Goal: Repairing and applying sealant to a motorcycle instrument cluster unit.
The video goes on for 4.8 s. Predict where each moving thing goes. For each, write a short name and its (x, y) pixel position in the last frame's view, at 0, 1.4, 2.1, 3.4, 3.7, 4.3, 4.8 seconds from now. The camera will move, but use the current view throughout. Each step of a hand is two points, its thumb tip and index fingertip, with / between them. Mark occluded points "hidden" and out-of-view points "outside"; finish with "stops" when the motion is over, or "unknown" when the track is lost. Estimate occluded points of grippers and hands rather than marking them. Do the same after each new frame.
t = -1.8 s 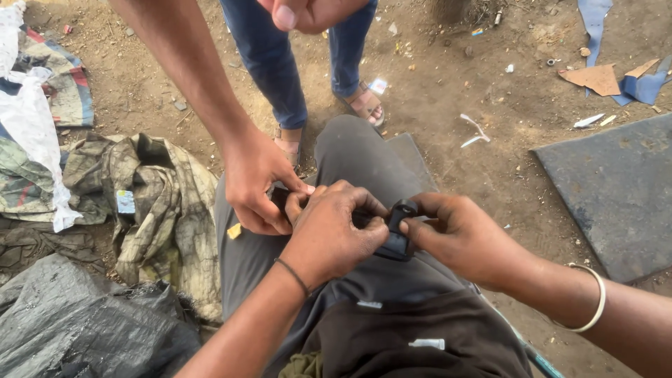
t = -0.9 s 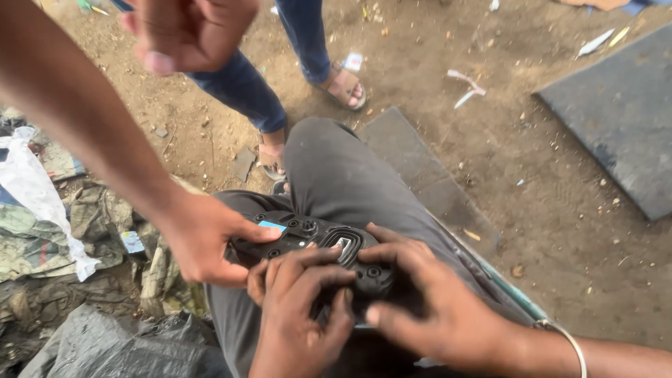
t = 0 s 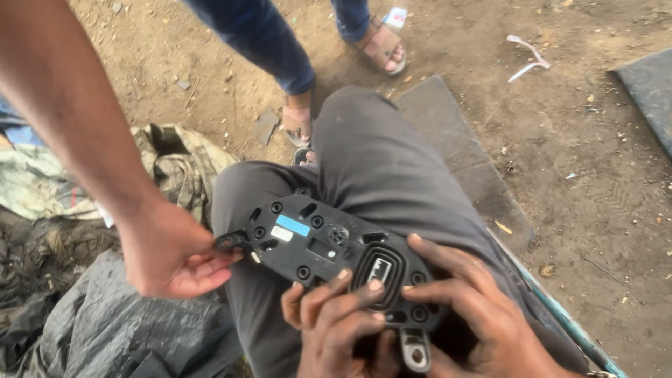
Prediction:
black motorcycle instrument cluster: (334, 257) (331, 278) (357, 265) (344, 272) (335, 289) (344, 279) (328, 291)
small white sealant tube: outside outside outside (464, 229) (458, 257) (466, 252) (457, 277)
small wooden splinter: hidden hidden hidden hidden hidden (354, 329) (366, 307)
left hand: (392, 323)/(373, 318) (392, 324)/(370, 269) (385, 273)/(371, 248) (306, 329)/(298, 317) (327, 309)/(322, 299) (336, 335)/(335, 319) (381, 316)/(392, 290)
right hand: (412, 349)/(411, 292) (432, 326)/(411, 275) (448, 278)/(436, 233) (459, 237)/(464, 219) (454, 266)/(451, 251) (465, 262)/(463, 244) (454, 287)/(451, 272)

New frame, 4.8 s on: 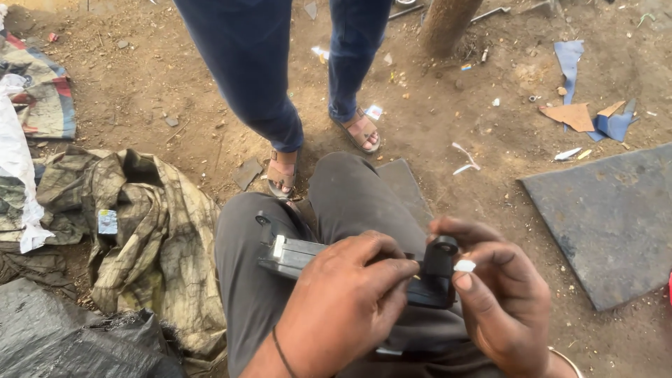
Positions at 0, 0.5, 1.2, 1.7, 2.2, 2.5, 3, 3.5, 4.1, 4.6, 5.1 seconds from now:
black motorcycle instrument cluster: (357, 271) (354, 270) (354, 269) (354, 267) (356, 265) (362, 270) (346, 267) (342, 266) stops
small white sealant tube: (466, 267) (481, 291) (448, 291) (444, 283) (490, 284) (468, 283) (423, 280) (416, 274) (420, 269) (421, 265) (414, 266)
small wooden splinter: (382, 293) (408, 261) (411, 277) (411, 270) (413, 264) (414, 261) hidden hidden hidden hidden hidden
left hand: (404, 293)/(417, 271) (405, 286)/(407, 272) (401, 279)/(399, 268) (407, 272)/(399, 263) (411, 266)/(404, 255) (407, 260)/(407, 247) (404, 261)/(397, 251) (403, 261)/(395, 248) (401, 262)/(385, 250) (406, 262)/(393, 244) (408, 261)/(394, 240)
right hand: (462, 276)/(461, 263) (472, 313)/(480, 312) (429, 300)/(419, 280) (429, 303)/(419, 279) (467, 324)/(476, 296) (476, 303)/(478, 289) (428, 289)/(433, 281) (420, 283)/(424, 272) (425, 268)/(429, 256) (427, 265)/(433, 254) (421, 266)/(422, 257)

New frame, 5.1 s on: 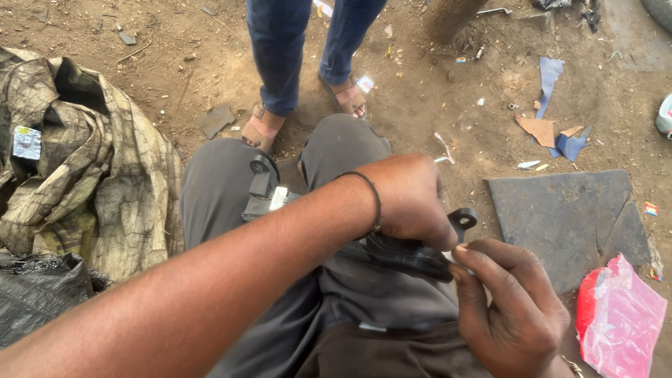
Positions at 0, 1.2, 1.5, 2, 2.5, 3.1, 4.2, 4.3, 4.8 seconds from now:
small white sealant tube: (454, 258) (460, 257) (450, 252) (460, 253) (463, 245) (450, 249) (464, 250) (481, 255) (464, 251)
left hand: (446, 252)/(423, 226) (443, 242)/(431, 231) (438, 237)/(429, 228) (436, 230)/(425, 230) (431, 226)/(423, 222) (432, 229)/(423, 227) (443, 235)/(440, 227) (445, 234)/(438, 225) (444, 229)/(437, 218)
right hand: (456, 258)/(465, 249) (468, 260)/(476, 249) (457, 257)/(467, 249) (469, 257)/(477, 245) (475, 250)/(481, 237) (461, 254)/(468, 242) (476, 259)/(484, 244) (496, 261)/(497, 244) (471, 256)/(476, 242)

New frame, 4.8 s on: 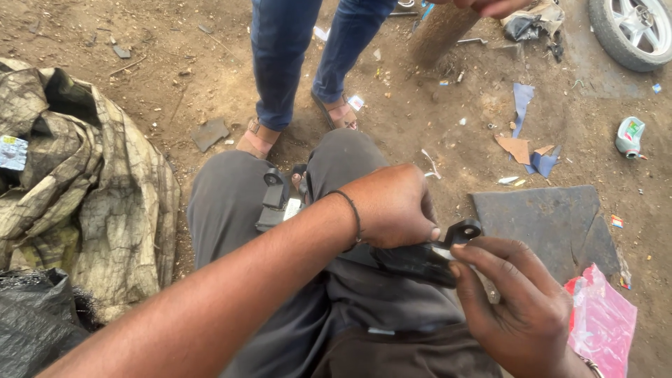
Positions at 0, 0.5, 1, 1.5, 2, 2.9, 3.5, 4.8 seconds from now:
small white sealant tube: (452, 256) (453, 252) (450, 251) (452, 254) (462, 250) (456, 256) (480, 286) (414, 359)
left hand: (432, 237)/(425, 228) (429, 234)/(424, 224) (431, 234)/(424, 225) (429, 233)/(423, 227) (431, 232)/(425, 225) (430, 230)/(423, 226) (419, 306)/(427, 247) (376, 280)/(409, 237)
right hand: (457, 261)/(463, 247) (462, 258)/(464, 240) (459, 258)/(459, 242) (460, 261)/(461, 243) (474, 257)/(476, 241) (463, 262)/(467, 250) (492, 300)/(487, 275) (452, 354)/(453, 341)

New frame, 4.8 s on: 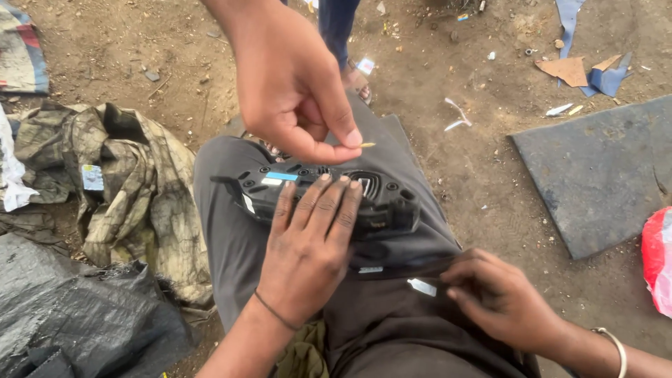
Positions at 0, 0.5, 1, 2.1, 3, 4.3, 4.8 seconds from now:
black motorcycle instrument cluster: (326, 200) (323, 223) (317, 216) (306, 207) (311, 207) (310, 212) (322, 208)
small white sealant tube: (423, 287) (423, 287) (423, 287) (423, 287) (423, 287) (423, 287) (422, 306)
small wooden splinter: (365, 145) (379, 202) (416, 199) (384, 202) hidden (378, 210) (381, 201)
left hand: (342, 232)/(357, 185) (356, 252)/(357, 187) (380, 249)/(352, 186) (362, 229)/(362, 203) (371, 239)/(355, 199) (374, 239)/(365, 207) (378, 237)/(367, 200)
right hand: (453, 292)/(449, 279) (387, 215)/(384, 166) (433, 207)/(425, 187) (389, 213)/(375, 194) (402, 229)/(380, 201) (401, 227)/(380, 209) (426, 323)/(422, 303)

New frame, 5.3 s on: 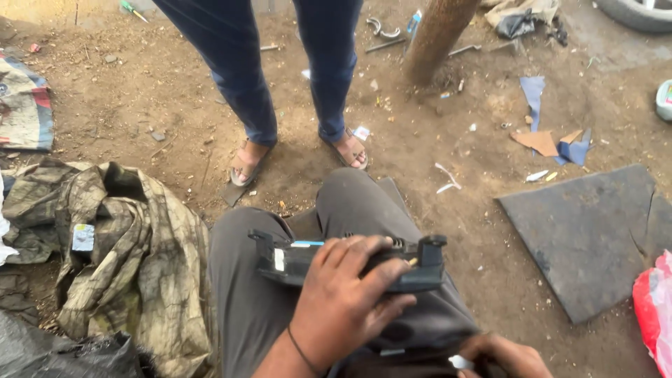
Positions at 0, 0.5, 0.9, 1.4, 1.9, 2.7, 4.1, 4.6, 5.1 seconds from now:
small white sealant tube: (462, 362) (452, 266) (420, 261) (411, 253) (413, 257) (421, 259) (421, 258) (442, 242) (456, 237)
left hand: (408, 301)/(402, 264) (409, 309)/(394, 272) (407, 299)/(394, 269) (406, 291)/(387, 263) (385, 283)/(403, 256) (415, 291)/(388, 273) (420, 300)/(394, 268) (420, 302)/(406, 253) (423, 298)/(423, 254)
right hand: (460, 370)/(464, 360) (468, 283)/(455, 262) (446, 274)/(439, 256) (446, 265)/(432, 248) (447, 267)/(437, 254) (449, 271)/(441, 253) (452, 267)/(437, 251) (466, 256)/(462, 243) (478, 243)/(464, 234)

